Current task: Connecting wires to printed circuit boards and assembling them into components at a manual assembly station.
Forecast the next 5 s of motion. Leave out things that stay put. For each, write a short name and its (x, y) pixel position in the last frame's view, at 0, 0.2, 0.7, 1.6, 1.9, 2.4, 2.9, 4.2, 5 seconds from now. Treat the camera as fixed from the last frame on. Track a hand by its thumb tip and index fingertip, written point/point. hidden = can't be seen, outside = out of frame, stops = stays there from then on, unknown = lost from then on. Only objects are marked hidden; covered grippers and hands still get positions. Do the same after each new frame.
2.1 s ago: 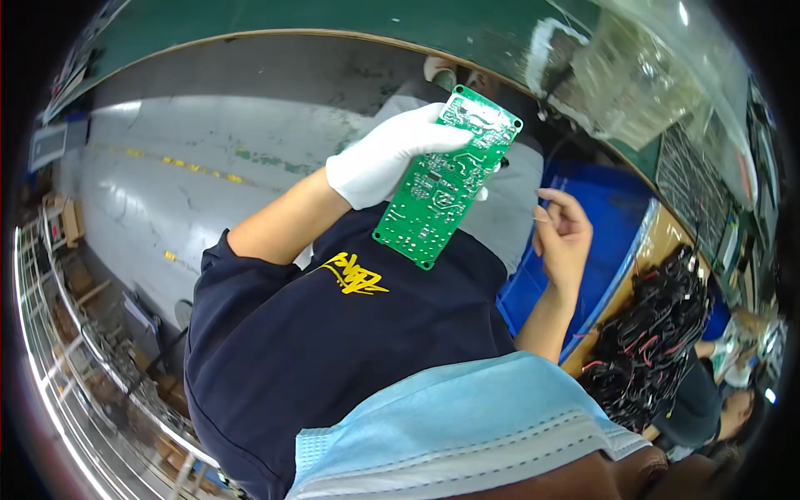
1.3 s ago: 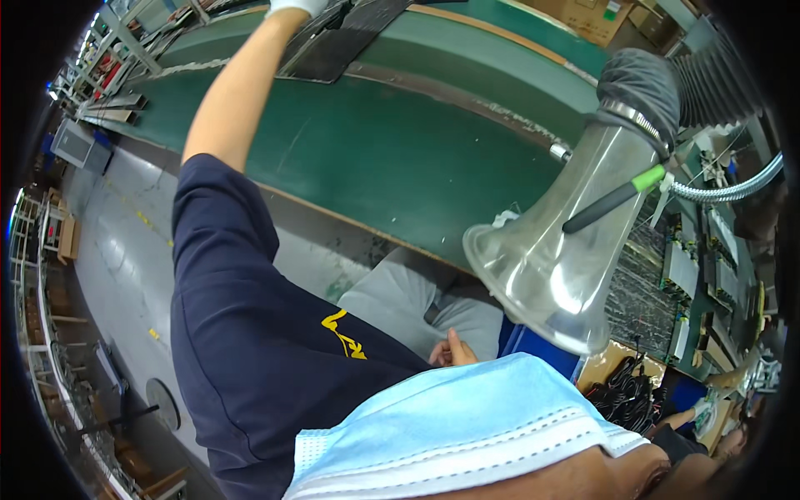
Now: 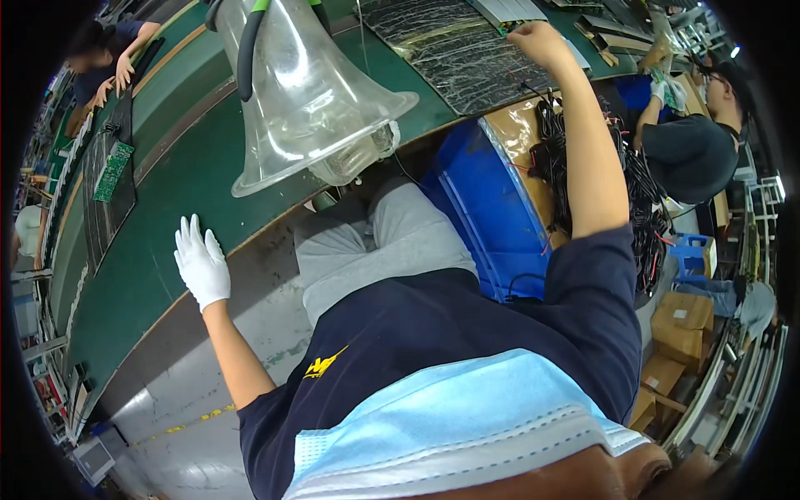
green circuit board with metal heatsink: (498, 11) (498, 11) (482, 7) (427, 272) (394, 272) (390, 265) (385, 266) (394, 263) (362, 276)
bundled black cable with red lead: hidden hidden hidden hidden hidden hidden hidden (635, 260) (383, 265)
thin silver solder wire: hidden hidden hidden hidden hidden (624, 291) (611, 276) (619, 287) hidden
left hand: (209, 233)/(194, 216) (211, 236)/(196, 221) (211, 237)/(196, 222) (395, 279)/(409, 227) (362, 266)/(379, 231) (363, 258)/(376, 230) (358, 259)/(370, 234) (367, 253)/(382, 233) (339, 268)/(358, 247)
right hand: (509, 37)/(518, 37) (497, 33)/(514, 30) (477, 24)/(499, 27) (459, 303)/(460, 261) (482, 287)/(474, 275) (660, 252)/(670, 234) (635, 245)/(643, 217) (655, 258)/(659, 247) (413, 280)/(401, 270)

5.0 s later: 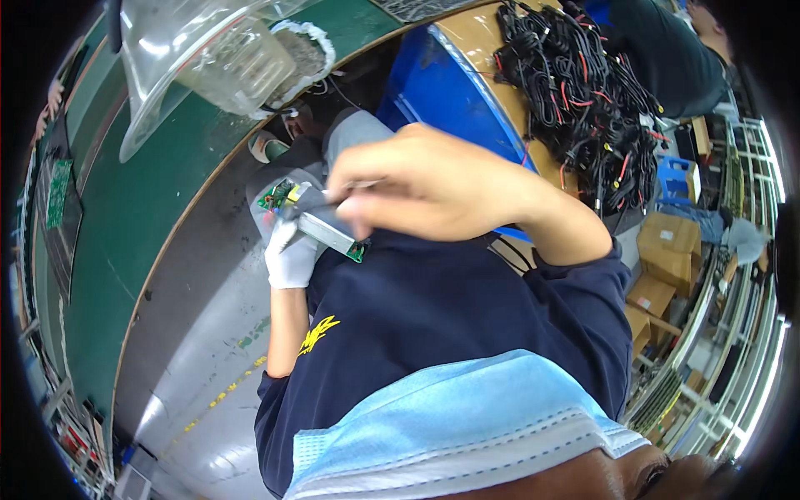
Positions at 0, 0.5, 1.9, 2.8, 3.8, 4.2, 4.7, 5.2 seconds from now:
green circuit board with metal heatsink: (312, 221) (255, 226) (287, 230) (280, 258) (283, 261) (280, 256) (286, 242) (291, 241)
bundled black cable with red lead: (312, 203) (248, 304) (287, 212) (272, 207) (291, 206) (277, 202) (276, 197) (275, 181)
left hand: (289, 218)/(308, 190) (270, 241)/(280, 227) (276, 221)/(255, 179) (257, 248)/(272, 191) (266, 243)/(271, 193) (264, 236)/(256, 193) (258, 226)/(249, 194) (262, 226)/(268, 170)
right hand: (355, 214)/(339, 204) (266, 306)/(267, 290) (283, 192)/(267, 191) (296, 194)/(264, 200) (292, 193)/(271, 195) (285, 190)/(263, 191) (271, 187)/(264, 186) (274, 179)/(267, 179)

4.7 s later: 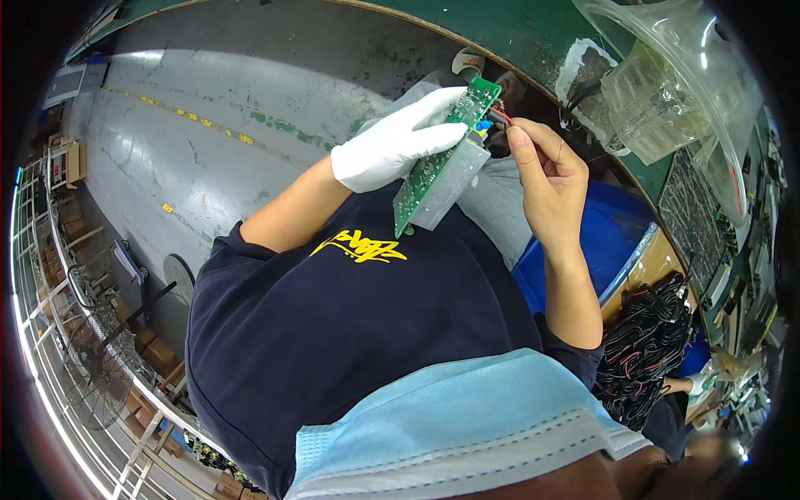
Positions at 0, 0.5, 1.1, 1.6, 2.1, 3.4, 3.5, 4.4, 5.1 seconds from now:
green circuit board with metal heatsink: (446, 160) (461, 175) (494, 190) (524, 180) (542, 179) (546, 177) stops
bundled black cable with red lead: (498, 140) (518, 137) (554, 161) hidden hidden hidden hidden hidden hidden
thin silver solder wire: (560, 149) (580, 148) (601, 185) (597, 159) hidden (612, 151) (611, 150) (623, 172) (619, 158)
left hand: (466, 131)/(478, 98) (486, 149)/(521, 123) (522, 169)/(543, 159) (563, 171)/(572, 159) (579, 175)/(585, 159) (578, 173)/(590, 153) (580, 173)/(589, 155) (571, 171)/(580, 148) unknown
right hand: (510, 134)/(505, 122) (521, 138)/(516, 127) (553, 162)/(551, 148) (618, 193)/(609, 178) (636, 194)/(625, 168) (612, 161)/(618, 155) (610, 161)/(617, 153) (627, 189)/(628, 182) (623, 170)/(630, 165)

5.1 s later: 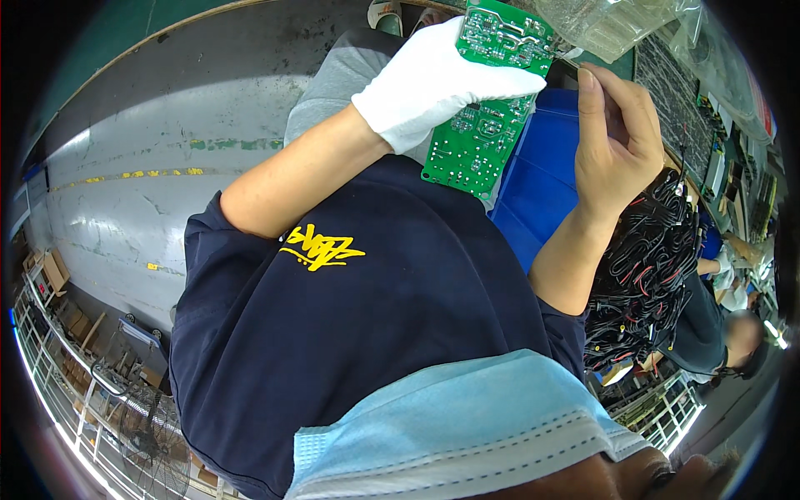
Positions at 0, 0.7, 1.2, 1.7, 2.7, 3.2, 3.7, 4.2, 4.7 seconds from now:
green circuit board with metal heatsink: (484, 101) (489, 97) (489, 98) (489, 99) (147, 30) hidden hidden hidden hidden
thin silver solder wire: (570, 61) (562, 53) (555, 53) (570, 67) hidden hidden hidden hidden hidden
right hand: (579, 74)/(587, 67) (567, 66)/(575, 55) (562, 62)/(567, 54) (577, 82)/(581, 72) (419, 151)/(415, 160) (414, 143)/(407, 150) (413, 141)/(408, 149) (407, 147)/(400, 154) (404, 145)/(397, 152)

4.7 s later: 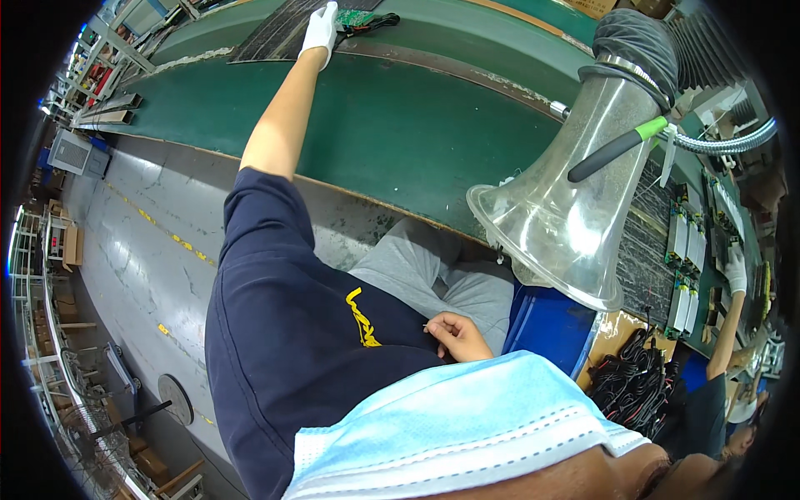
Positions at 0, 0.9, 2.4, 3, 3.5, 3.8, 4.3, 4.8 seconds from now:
green circuit board with metal heatsink: hidden hidden hidden (679, 237) (675, 229) (691, 248) (633, 335) (473, 337)
left hand: (327, 5)/(328, 6) (448, 286)/(433, 242) (486, 350)/(493, 345) (414, 330)/(421, 318) (422, 327)/(427, 314) (424, 330)/(431, 319) (478, 373)/(507, 349) (466, 330)/(489, 314)
right hand: (431, 326)/(425, 330) (398, 342)/(407, 343) (646, 375)/(625, 392) (672, 241)/(682, 260) (661, 238)/(671, 260) (684, 245)/(685, 266) (638, 375)/(644, 356) (529, 403)/(527, 394)

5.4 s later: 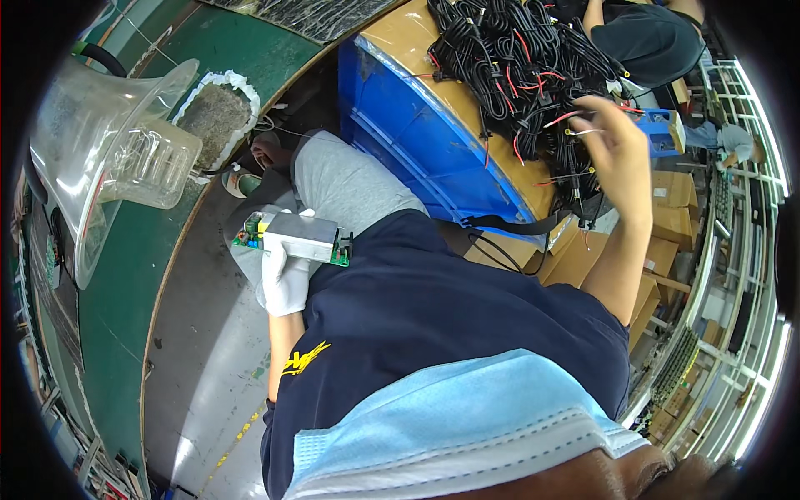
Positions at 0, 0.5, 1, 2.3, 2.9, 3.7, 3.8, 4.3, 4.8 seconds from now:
green circuit board with metal heatsink: (295, 237) (294, 233) (291, 246) hidden (275, 267) (291, 259) (290, 262) (284, 285) (277, 287)
bundled black cable with red lead: (575, 144) (675, 133) hidden hidden (314, 241) (332, 200) (329, 202) (281, 221) (276, 214)
thin silver solder wire: hidden hidden hidden hidden (241, 215) (242, 199) (245, 194) (236, 181) (235, 168)
right hand: (585, 119)/(583, 99) (754, 147)/(752, 143) unknown

